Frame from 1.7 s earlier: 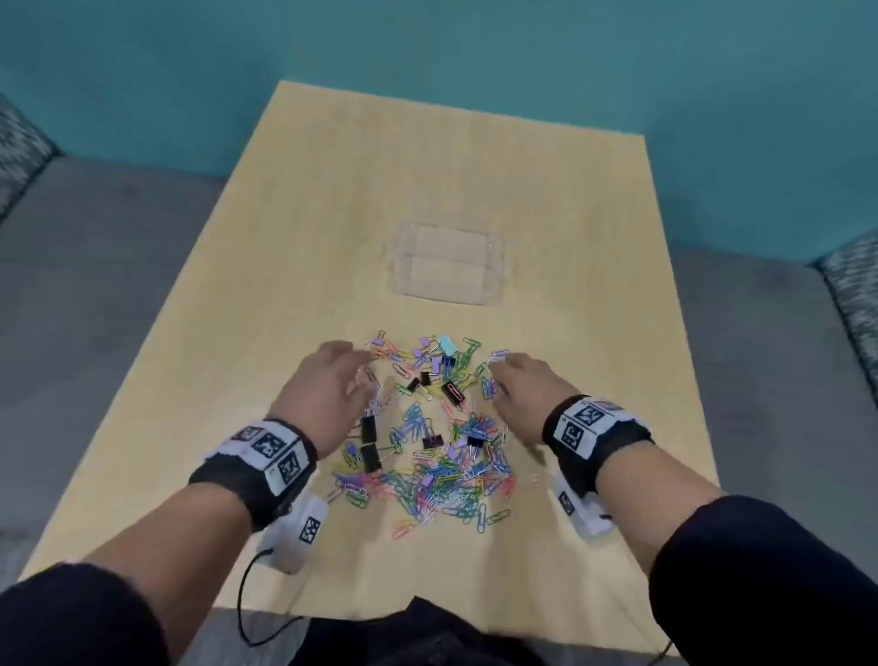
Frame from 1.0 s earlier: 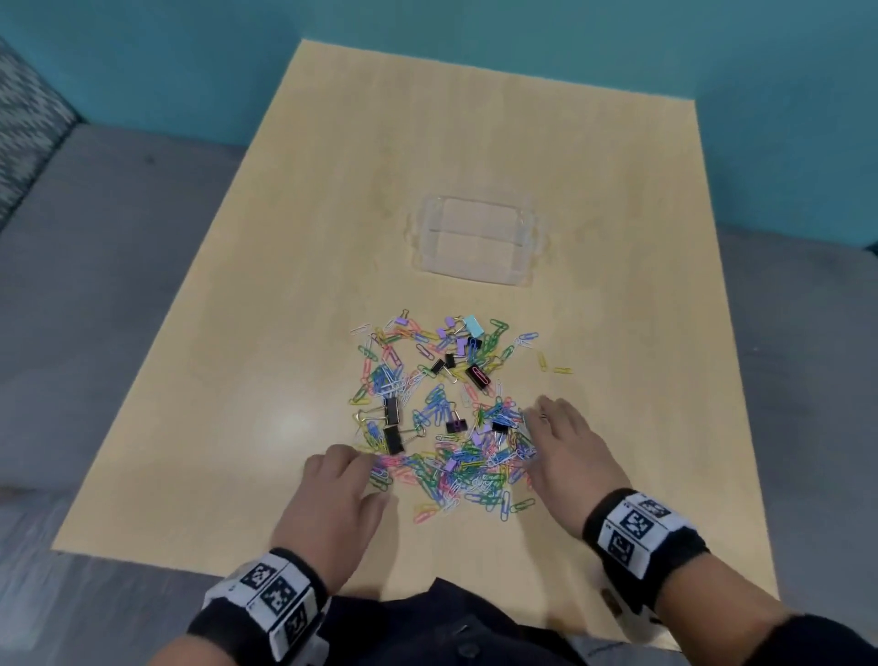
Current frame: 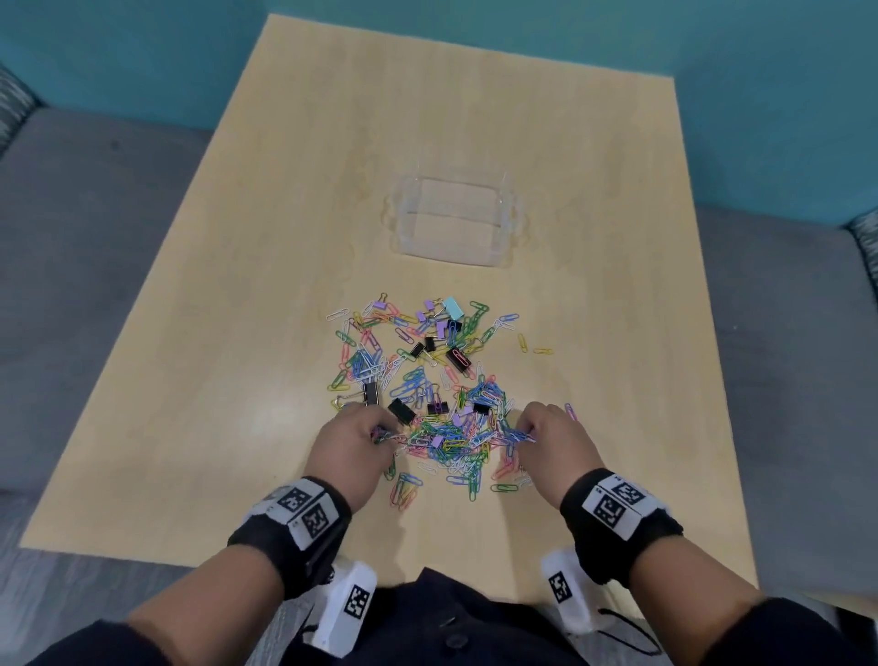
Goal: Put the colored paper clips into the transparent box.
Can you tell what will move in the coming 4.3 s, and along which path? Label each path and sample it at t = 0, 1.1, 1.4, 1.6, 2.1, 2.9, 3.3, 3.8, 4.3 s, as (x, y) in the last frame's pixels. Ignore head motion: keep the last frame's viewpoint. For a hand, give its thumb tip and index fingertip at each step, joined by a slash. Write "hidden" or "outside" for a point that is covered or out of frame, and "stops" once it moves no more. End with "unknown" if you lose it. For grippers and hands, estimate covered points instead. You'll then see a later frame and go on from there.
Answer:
pile of colored paper clips: (429, 398) (442, 384) (442, 384) (442, 384) (442, 384) (429, 395) (429, 391) (429, 390) (436, 396)
bunch of paper clips: (386, 435) (432, 220) (444, 211) hidden hidden hidden hidden hidden hidden
bunch of paper clips: (517, 435) (489, 229) (475, 213) (464, 228) stops
bunch of paper clips: hidden hidden hidden hidden hidden hidden hidden (401, 442) (387, 401)
bunch of paper clips: hidden hidden hidden hidden hidden hidden hidden (484, 449) (503, 413)
left hand: (392, 441)/(401, 431) (423, 222)/(423, 209) (440, 198)/(447, 186) (435, 186)/(445, 174) (384, 459)/(393, 458) (418, 509)/(402, 436) (414, 470)/(414, 431) (390, 444)/(405, 438) (392, 418)/(392, 406)
right hand: (530, 447)/(522, 441) (493, 236)/(501, 217) (483, 206)/(484, 198) (484, 182)/(483, 187) (574, 481)/(570, 424) (461, 490)/(487, 418) (482, 469)/(471, 441) (492, 459)/(492, 451) (498, 430)/(509, 416)

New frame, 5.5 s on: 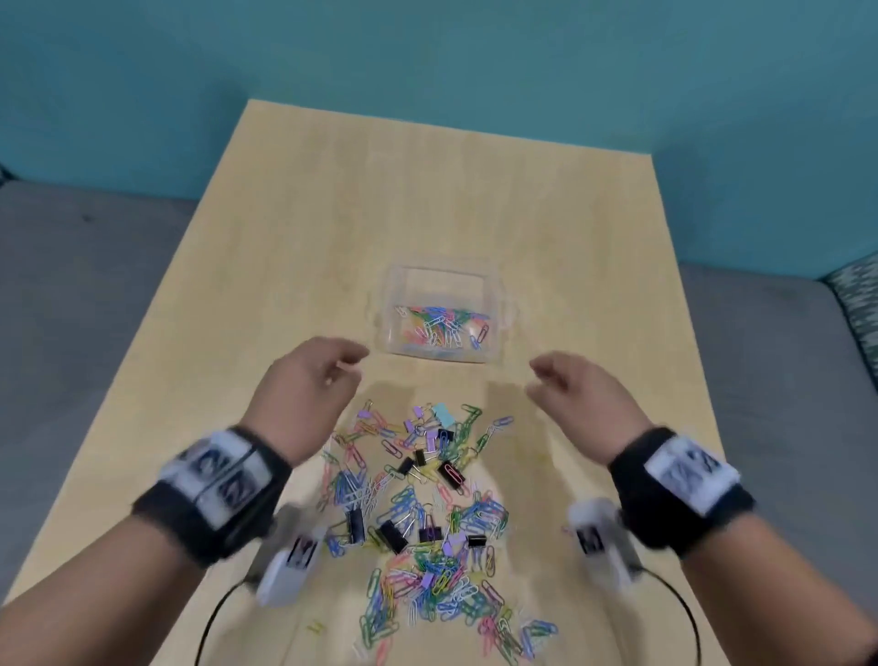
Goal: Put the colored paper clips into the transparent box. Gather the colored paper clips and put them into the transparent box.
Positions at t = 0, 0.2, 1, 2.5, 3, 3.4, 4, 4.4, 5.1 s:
bunch of paper clips: hidden hidden hidden (399, 584) (390, 488) (415, 311) hidden hidden hidden
bunch of paper clips: hidden hidden hidden (479, 588) (505, 492) (473, 311) hidden hidden hidden
left hand: (352, 375)/(368, 358) (314, 580)/(335, 556) outside/(401, 647) (387, 584)/(395, 585) (398, 508)/(387, 494) (406, 324)/(405, 316) (325, 377)/(329, 366) (297, 450)/(301, 431) (352, 470)/(354, 434)
right hand: (530, 389)/(530, 368) (561, 578)/(570, 514) (485, 663)/(469, 646) (495, 595)/(491, 599) (502, 510)/(511, 498) (482, 324)/(484, 314) (518, 429)/(507, 411) (498, 497)/(474, 443) (503, 499)/(478, 447)

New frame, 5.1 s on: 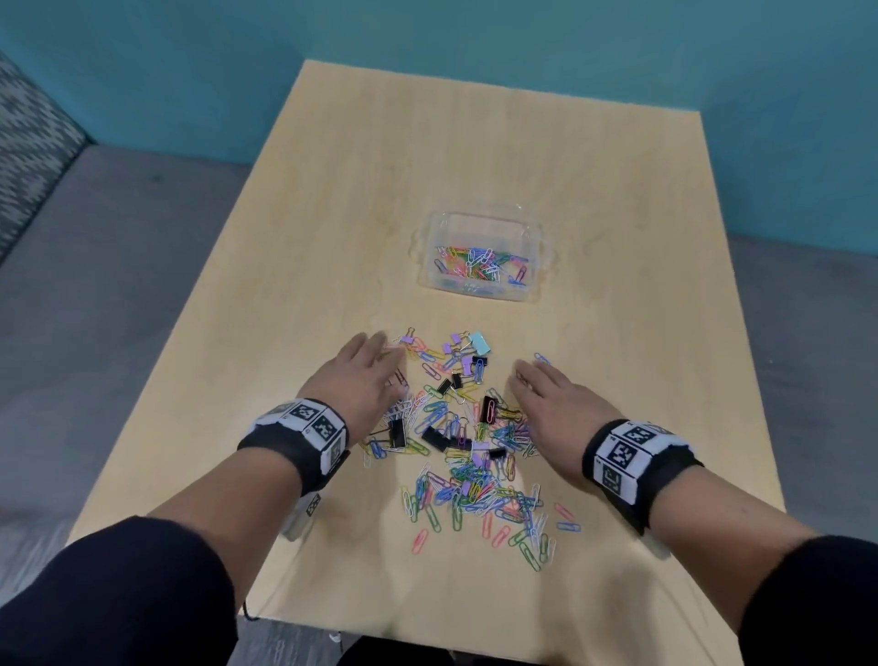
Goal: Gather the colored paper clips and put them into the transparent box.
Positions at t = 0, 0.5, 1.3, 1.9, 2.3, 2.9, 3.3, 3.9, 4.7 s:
small purple binder clip: (406, 339) (411, 340) (370, 351) (374, 343) (376, 337) (375, 336) hidden hidden hidden
left hand: (396, 384)/(397, 357) (432, 381)/(428, 341) (395, 389)/(379, 351) (379, 374)/(372, 334) (374, 377)/(362, 353) (400, 362)/(394, 327) (398, 372)/(397, 337) (356, 331)/(367, 326) (338, 372)/(349, 357)
right hand: (535, 420)/(512, 373) (544, 394)/(528, 346) (548, 441)/(560, 395) (564, 451)/(572, 405) (567, 456)/(572, 407) (559, 454)/(572, 406) stops

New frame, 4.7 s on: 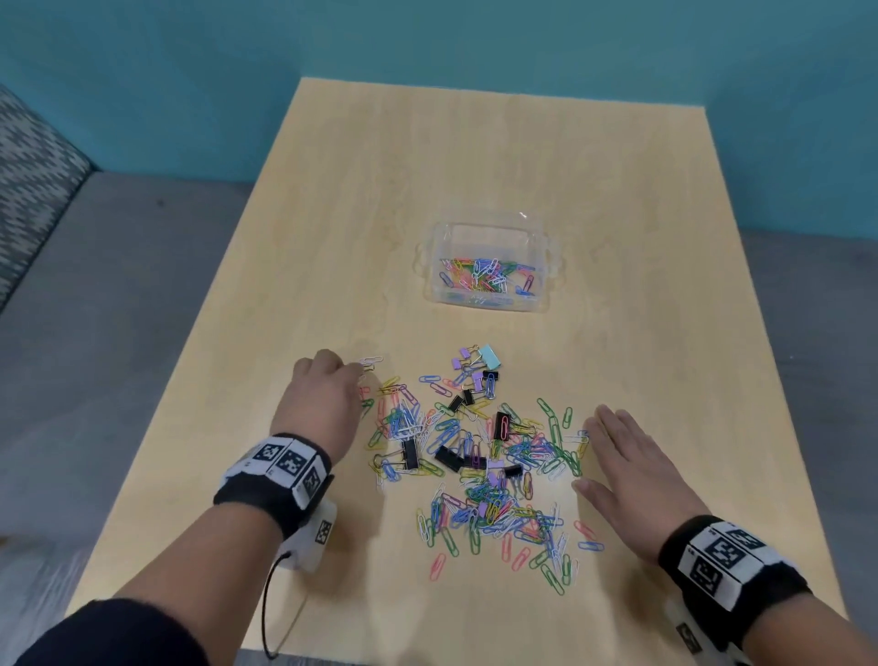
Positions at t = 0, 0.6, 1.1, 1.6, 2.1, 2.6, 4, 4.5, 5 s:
left hand: (346, 394)/(356, 377) (380, 384)/(368, 356) (400, 424)/(377, 415) (393, 506)/(366, 457) (428, 568)/(395, 504) (450, 596)/(447, 536) (454, 527)/(481, 507) (415, 514)/(416, 507) (404, 564)/(380, 523)
right hand: (577, 475)/(589, 416) (575, 475)/(590, 417) (579, 472)/(549, 415) (601, 493)/(609, 437) (539, 570)/(547, 503) (534, 612)/(513, 535) (623, 569)/(609, 525) (611, 571)/(596, 522) (548, 588)/(559, 515)

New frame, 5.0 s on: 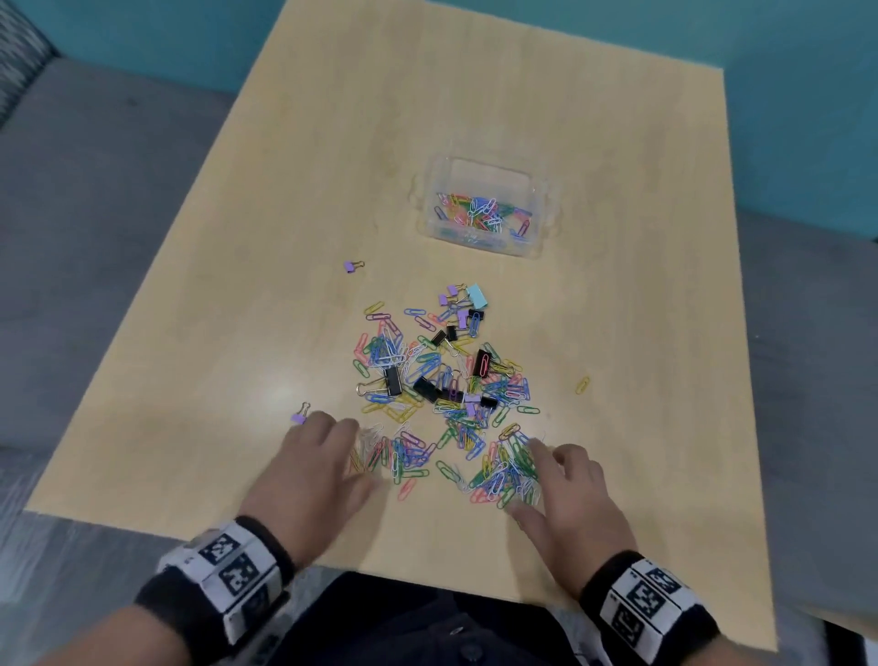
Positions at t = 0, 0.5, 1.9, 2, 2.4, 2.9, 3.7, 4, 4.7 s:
pile of colored paper clips: (449, 398) (444, 374) (461, 389) (461, 389) (461, 389) (461, 389) (461, 389) (441, 366) (437, 359)
bunch of paper clips: hidden hidden (446, 289) (450, 249) (473, 188) hidden hidden hidden hidden
bunch of paper clips: hidden hidden (539, 312) (538, 265) (510, 180) hidden hidden hidden hidden
left hand: (376, 478)/(355, 441) (430, 457)/(451, 426) (443, 298)/(441, 284) (447, 256)/(447, 241) (473, 189)/(476, 178) (394, 234)/(404, 224) (440, 476)/(447, 477) (441, 401)/(457, 400) (452, 404)/(454, 409)
right hand: (509, 511)/(527, 449) (491, 469)/(477, 434) (535, 330)/(540, 318) (534, 283)/(540, 269) (518, 197)/(514, 184) (591, 295)/(590, 278) (485, 497)/(480, 499) (495, 412)/(492, 414) (492, 404)/(486, 381)

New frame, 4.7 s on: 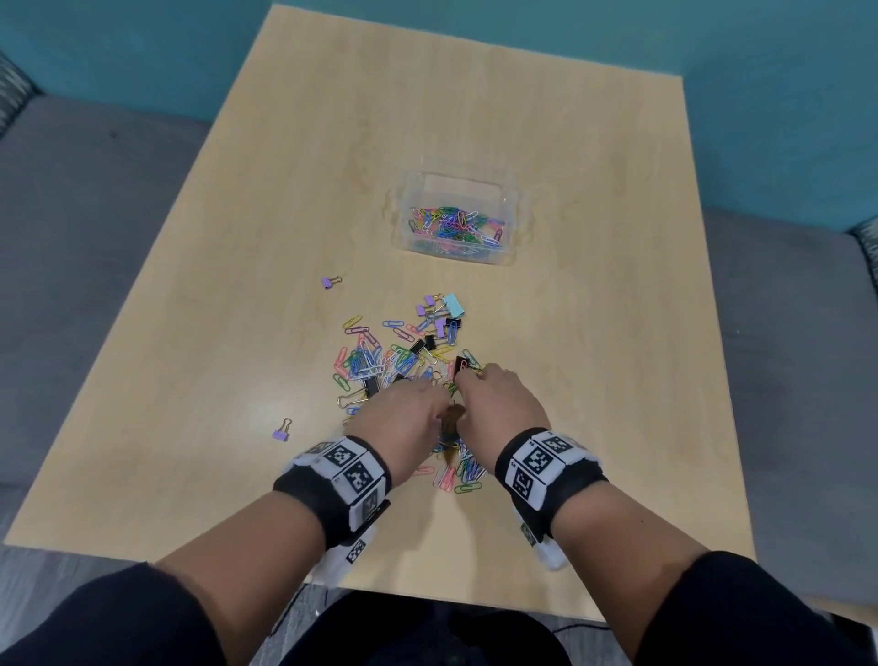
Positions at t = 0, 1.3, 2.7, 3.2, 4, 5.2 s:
pile of colored paper clips: (416, 368) (408, 393) (425, 388) (422, 372) (436, 350) (436, 350)
left hand: (432, 412)/(434, 417) (287, 416)/(298, 408) (389, 494)/(396, 436) (418, 474)/(439, 436) (423, 418)/(430, 415) (406, 337)/(438, 314)
right hand: (472, 410)/(465, 387) (440, 391)/(442, 381) (505, 443)/(525, 390) (471, 467)/(466, 414) (482, 421)/(488, 418) (474, 352)/(442, 312)

